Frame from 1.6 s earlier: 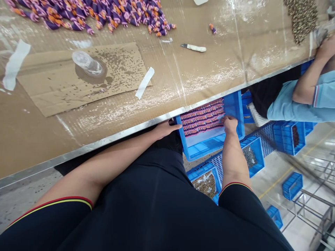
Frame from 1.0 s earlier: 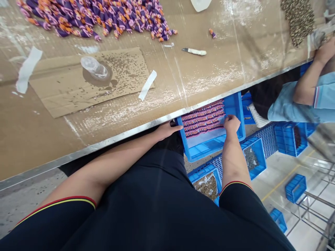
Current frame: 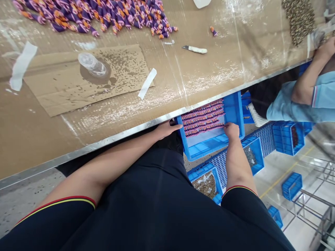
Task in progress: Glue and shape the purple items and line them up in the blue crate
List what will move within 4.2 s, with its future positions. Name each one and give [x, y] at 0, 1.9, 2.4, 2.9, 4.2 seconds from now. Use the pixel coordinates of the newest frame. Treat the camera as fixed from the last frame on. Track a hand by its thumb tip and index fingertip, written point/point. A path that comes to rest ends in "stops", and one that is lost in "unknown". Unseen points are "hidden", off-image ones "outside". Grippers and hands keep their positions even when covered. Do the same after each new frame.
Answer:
right hand: [225, 128]/[223, 126] [224, 110]/[223, 110] unknown

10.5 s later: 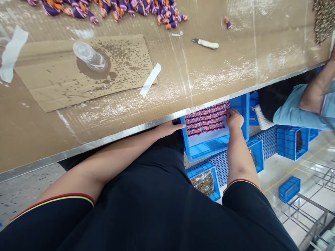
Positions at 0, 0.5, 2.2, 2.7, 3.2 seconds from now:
blue plastic crate with rows of purple items: [215, 128] [215, 129] [213, 126] [214, 127] [208, 123]
left hand: [186, 127]/[185, 119] [186, 127]/[186, 121] [186, 121]/[182, 112] [189, 121]/[184, 110] unknown

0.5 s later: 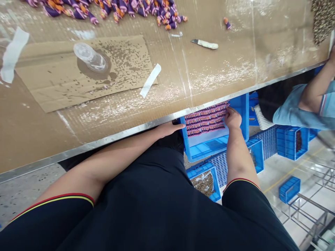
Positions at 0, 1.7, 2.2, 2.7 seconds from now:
blue plastic crate with rows of purple items: [215, 129] [213, 126] [214, 127] [208, 124]
left hand: [186, 127]/[186, 121] [186, 121]/[182, 113] [189, 121]/[184, 111] unknown

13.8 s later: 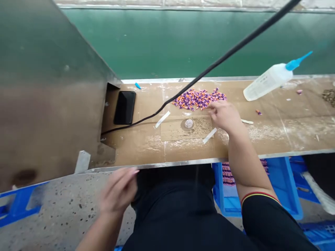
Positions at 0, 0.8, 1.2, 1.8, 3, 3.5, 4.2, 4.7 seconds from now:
small pink toy piece: [137, 172] [181, 122] [180, 118] [178, 118] [179, 119] [179, 122] stops
small purple and orange toy figure: hidden [204, 108] [204, 105] [200, 111] [189, 122] [184, 123] [182, 124] [181, 125]
left hand: [139, 169]/[139, 166] [179, 123]/[183, 123] [177, 118]/[181, 119] [178, 119]/[180, 119] [181, 119]/[180, 117] [178, 121]/[181, 122] [177, 123]/[179, 124] [179, 125]/[181, 124]
right hand: [209, 111]/[206, 110] [203, 103]/[203, 104] [201, 101]/[201, 103] [198, 110]/[199, 112] [190, 122]/[189, 124] [184, 124]/[185, 122] [182, 127]/[182, 127] [182, 126]/[180, 126]

